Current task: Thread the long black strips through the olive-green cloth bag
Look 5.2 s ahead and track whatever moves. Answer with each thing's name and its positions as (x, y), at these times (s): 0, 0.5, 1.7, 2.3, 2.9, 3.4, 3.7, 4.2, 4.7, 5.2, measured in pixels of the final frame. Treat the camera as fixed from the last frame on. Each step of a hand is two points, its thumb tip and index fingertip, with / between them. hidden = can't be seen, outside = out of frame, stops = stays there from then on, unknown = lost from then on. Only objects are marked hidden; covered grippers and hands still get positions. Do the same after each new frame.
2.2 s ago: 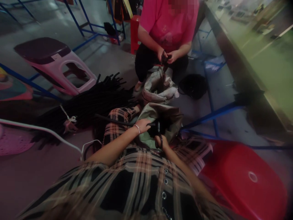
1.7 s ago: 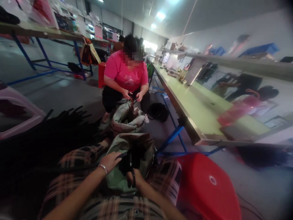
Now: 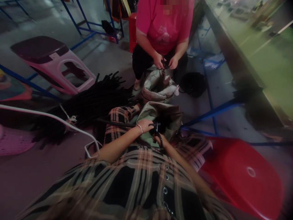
long black strip: (127, 125) (128, 125) (131, 121) (132, 117) (131, 118) (131, 118) (131, 118) stops
left hand: (153, 126)/(153, 126) (153, 127)/(153, 127) (155, 123)/(153, 127) (146, 119)/(146, 121) (145, 120)/(144, 122) (146, 121)/(144, 121) (147, 120)/(145, 119) (151, 124)/(149, 122) stops

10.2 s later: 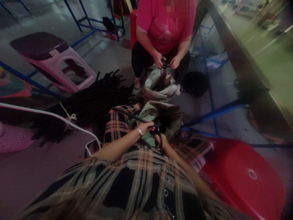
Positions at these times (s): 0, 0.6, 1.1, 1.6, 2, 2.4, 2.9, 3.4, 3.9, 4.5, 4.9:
left hand: (154, 124)/(152, 123) (151, 120)/(150, 119) (149, 119)/(148, 117) (152, 122)/(151, 119) (153, 124)/(152, 121) (152, 123)/(151, 121) stops

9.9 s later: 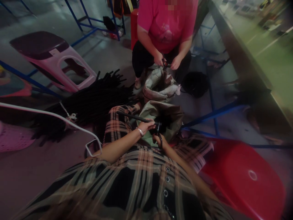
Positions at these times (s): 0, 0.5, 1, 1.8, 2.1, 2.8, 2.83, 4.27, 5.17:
long black strip: (138, 118) (138, 119) (143, 114) (139, 122) stops
left hand: (155, 122)/(153, 121) (156, 123)/(153, 122) (159, 124)/(158, 121) (157, 124)/(155, 124) (155, 125)/(154, 125) (154, 126)/(153, 126) (154, 126)/(153, 126) (149, 123)/(149, 122) (151, 125)/(153, 124)

